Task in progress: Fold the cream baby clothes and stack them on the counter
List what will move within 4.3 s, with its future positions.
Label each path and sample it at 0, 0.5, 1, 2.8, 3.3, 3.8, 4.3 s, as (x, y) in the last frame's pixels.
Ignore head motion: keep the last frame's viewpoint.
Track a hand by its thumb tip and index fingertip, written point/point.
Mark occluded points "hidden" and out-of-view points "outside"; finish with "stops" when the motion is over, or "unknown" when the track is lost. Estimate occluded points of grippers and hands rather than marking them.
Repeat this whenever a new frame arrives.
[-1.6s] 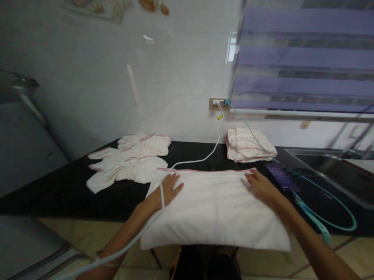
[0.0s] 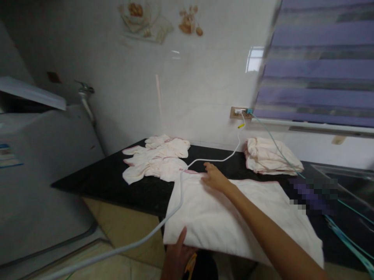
cream baby top with pink trim: (234, 218) (229, 220) (252, 217) (273, 226) (272, 223) (269, 222) (275, 220)
right hand: (204, 180)/(204, 166) (202, 181)/(199, 180) (225, 169)/(222, 164) unknown

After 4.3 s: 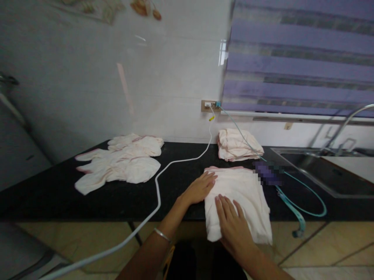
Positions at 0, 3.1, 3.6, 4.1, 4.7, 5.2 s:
cream baby top with pink trim: (238, 201) (220, 152) (236, 143) (234, 142) (234, 144) (235, 140)
left hand: (214, 183)/(218, 178) (214, 134)/(213, 135) unknown
right hand: (219, 229)/(214, 200) (235, 133)/(233, 134) (248, 123)/(251, 121) (236, 127)/(235, 125) (226, 135)/(226, 133) (211, 141)/(212, 148)

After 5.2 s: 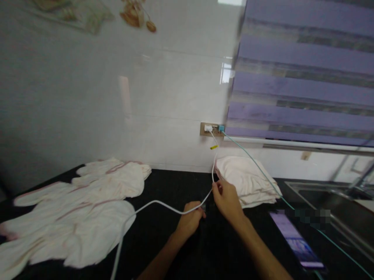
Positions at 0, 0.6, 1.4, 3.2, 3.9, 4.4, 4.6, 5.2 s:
left hand: (202, 210)/(206, 218) (205, 219)/(199, 219) (207, 225)/(199, 224) unknown
right hand: (214, 184)/(216, 192) (205, 211)/(213, 223) (206, 217)/(213, 228) (206, 217)/(215, 229) (207, 216)/(213, 227) (206, 216)/(215, 225) (205, 217)/(215, 225) (203, 219)/(213, 226)

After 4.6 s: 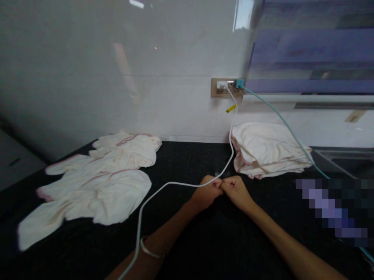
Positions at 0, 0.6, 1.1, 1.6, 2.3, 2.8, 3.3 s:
cream baby garment with pink cuffs: (118, 183) (118, 183) (121, 181) (140, 168) (158, 172) (170, 173) (181, 185)
left hand: (221, 192)/(212, 191) (188, 169)/(188, 172) (157, 164)/(155, 162) (198, 169)/(202, 168) (197, 168)/(198, 163) (208, 181)/(203, 179) unknown
right hand: (220, 184)/(231, 192) (218, 186)/(229, 193) (215, 187)/(228, 193) (216, 185)/(227, 192) (217, 188)/(212, 191) (216, 183)/(214, 188) (220, 177)/(216, 180)

